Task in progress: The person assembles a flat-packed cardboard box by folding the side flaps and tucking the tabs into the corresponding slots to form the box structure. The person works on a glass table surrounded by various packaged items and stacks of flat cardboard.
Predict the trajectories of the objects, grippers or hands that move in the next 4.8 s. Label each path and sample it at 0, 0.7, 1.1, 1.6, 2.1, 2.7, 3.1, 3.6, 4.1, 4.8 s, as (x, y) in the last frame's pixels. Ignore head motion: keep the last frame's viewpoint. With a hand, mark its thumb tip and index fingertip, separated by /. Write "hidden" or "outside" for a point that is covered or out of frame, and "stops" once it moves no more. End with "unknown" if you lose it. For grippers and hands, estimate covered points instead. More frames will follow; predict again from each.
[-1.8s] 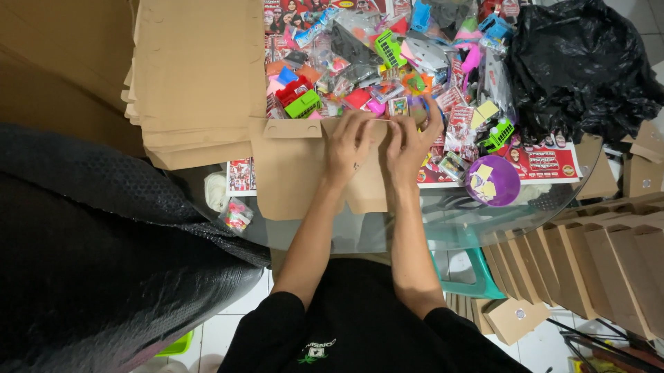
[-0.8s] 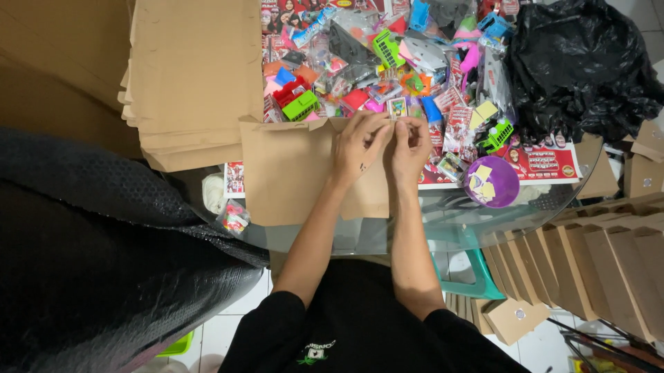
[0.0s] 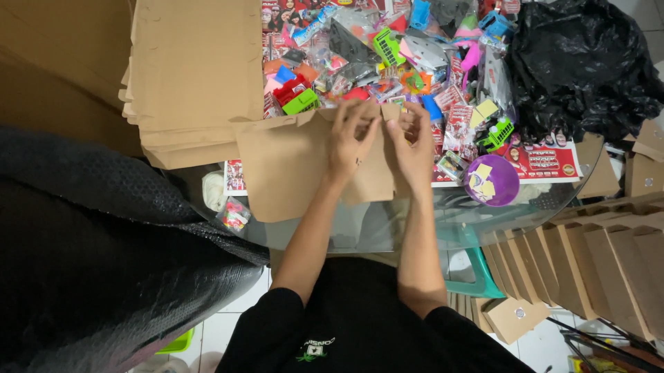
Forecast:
brown cardboard box blank: (322, 163) (397, 146) (399, 166) (382, 161) (397, 146) (396, 148) (385, 154) (378, 159) (372, 159) (368, 157)
left hand: (377, 119)/(374, 98) (336, 70)/(336, 66) (388, 102)/(370, 75) (354, 88)/(357, 82) (336, 92)/(341, 92) (341, 105)/(337, 102) (324, 107)/(321, 106) (346, 118)/(349, 111) (355, 123)/(358, 117) (353, 120)/(357, 113)
right hand: (390, 123)/(406, 105) (478, 98)/(493, 96) (393, 97)/(380, 95) (389, 102)/(397, 91) (374, 102)/(377, 101) (360, 111)/(362, 101) (355, 113)/(350, 111) (354, 117)/(350, 111) (359, 116)/(361, 119) (370, 120)/(368, 115)

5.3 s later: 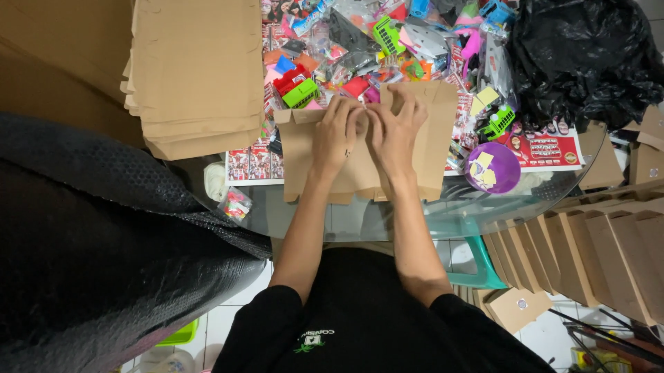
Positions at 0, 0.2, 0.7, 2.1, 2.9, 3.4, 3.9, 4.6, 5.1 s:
brown cardboard box blank: (367, 147) (367, 149) (361, 150) (357, 155) (342, 153) (340, 150) (342, 155) (356, 153) (383, 132)
left hand: (359, 107)/(362, 110) (363, 110)/(365, 112) (360, 113)/(361, 110) (375, 114)/(380, 112) (389, 114)/(392, 101) (400, 110)/(407, 107) (410, 109)/(410, 108) (410, 113)/(417, 96) (333, 61)/(330, 32)
right hand: (367, 109)/(370, 107) (367, 108)/(369, 111) (369, 109)/(376, 99) (382, 116)/(384, 108) (421, 109)/(426, 101) (422, 112)/(433, 98) (420, 107)/(422, 97) (426, 110)/(432, 93) (465, 132)/(484, 91)

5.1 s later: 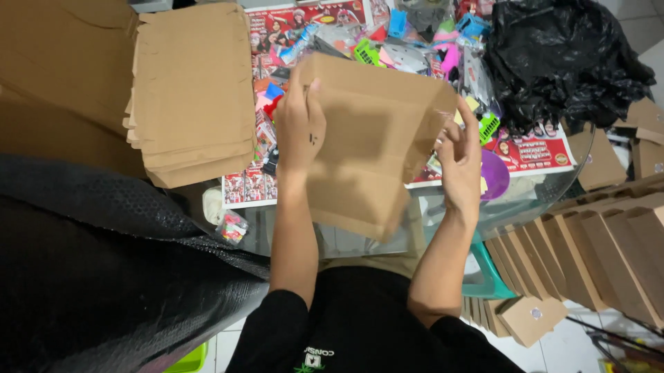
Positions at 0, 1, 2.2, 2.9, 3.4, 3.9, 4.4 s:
brown cardboard box blank: (365, 145) (360, 169) (361, 166) (360, 176) (357, 179) (355, 177) (349, 180)
left hand: (311, 83)/(307, 57) (392, 118)/(375, 79) (322, 121)/(308, 94) (319, 136)/(322, 100) (315, 119)/(319, 123) (309, 125)/(317, 119) (388, 136)/(378, 111)
right hand: (441, 139)/(459, 100) (403, 122)/(406, 100) (407, 122)/(404, 102) (414, 123)/(415, 98) (406, 125)/(404, 119) (394, 123)/(403, 115) (388, 120)/(389, 114)

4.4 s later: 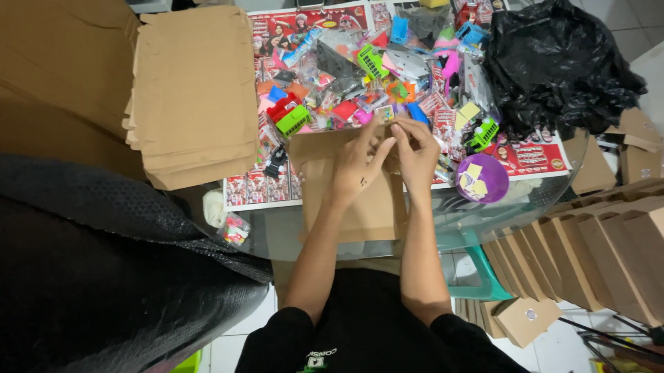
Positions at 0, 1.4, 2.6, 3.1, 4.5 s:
brown cardboard box blank: (353, 184) (347, 171) (345, 164) (344, 165) (340, 168)
left hand: (393, 142)/(383, 117) (394, 128)/(390, 124) (383, 123)/(382, 122) (378, 126)/(377, 126) (386, 126)/(389, 124)
right hand: (392, 125)/(393, 120) (403, 129)/(408, 121) (394, 119)/(403, 111) (387, 124)/(396, 118) (391, 128)/(395, 125)

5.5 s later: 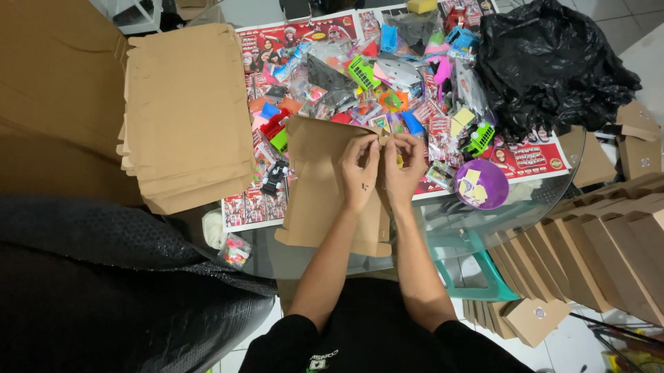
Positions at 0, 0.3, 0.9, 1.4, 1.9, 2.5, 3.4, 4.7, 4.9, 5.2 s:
brown cardboard box blank: (336, 184) (336, 185) (334, 183) (334, 184) (333, 184) (335, 185) (330, 186) (395, 164) (394, 166) (401, 164)
left hand: (375, 140)/(376, 135) (372, 141)/(372, 135) (376, 142)/(376, 135) (374, 140)/(374, 133) (372, 138)/(373, 133) (370, 138)/(367, 135) (372, 138)/(374, 146) (330, 129)/(326, 107) (328, 132)/(329, 110) (333, 147)/(333, 116)
right hand: (391, 141)/(398, 135) (387, 139)/(399, 132) (390, 139)/(398, 134) (384, 139)/(390, 136) (382, 140)/(387, 135) (381, 141)/(381, 133) (377, 147)/(380, 127) (447, 124)/(456, 109) (372, 135)/(376, 114) (338, 131)/(339, 106)

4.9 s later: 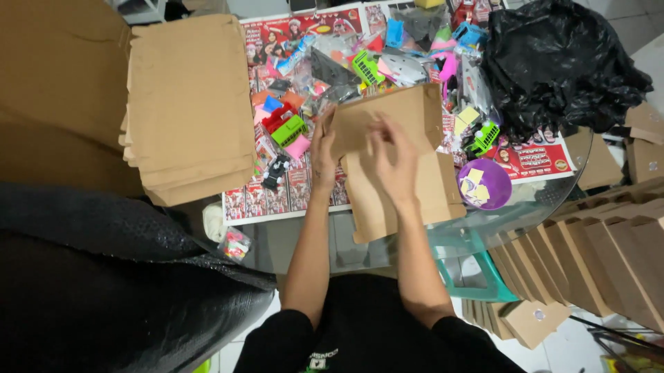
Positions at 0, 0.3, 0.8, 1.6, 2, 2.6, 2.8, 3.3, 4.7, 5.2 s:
brown cardboard box blank: (394, 164) (401, 163) (393, 165) (402, 165) (406, 168) (411, 174) (410, 175) (410, 176) (392, 172) (393, 165)
left hand: (328, 129)/(330, 106) (333, 144)/(334, 112) (320, 133)/(318, 123) (350, 132)/(343, 124) (359, 129)/(350, 119) (363, 135)/(359, 127) (358, 136)/(356, 127) (357, 140)/(356, 132) (317, 139)/(331, 123) (352, 166)/(336, 123)
right hand: (373, 133)/(377, 111) (338, 128)/(340, 102) (339, 130)/(342, 112) (362, 128)/(364, 123) (368, 126)/(370, 119) (368, 129)/(369, 121) (369, 130)/(366, 121) (363, 133)/(364, 123) (335, 141)/(332, 142) (351, 124)/(349, 125)

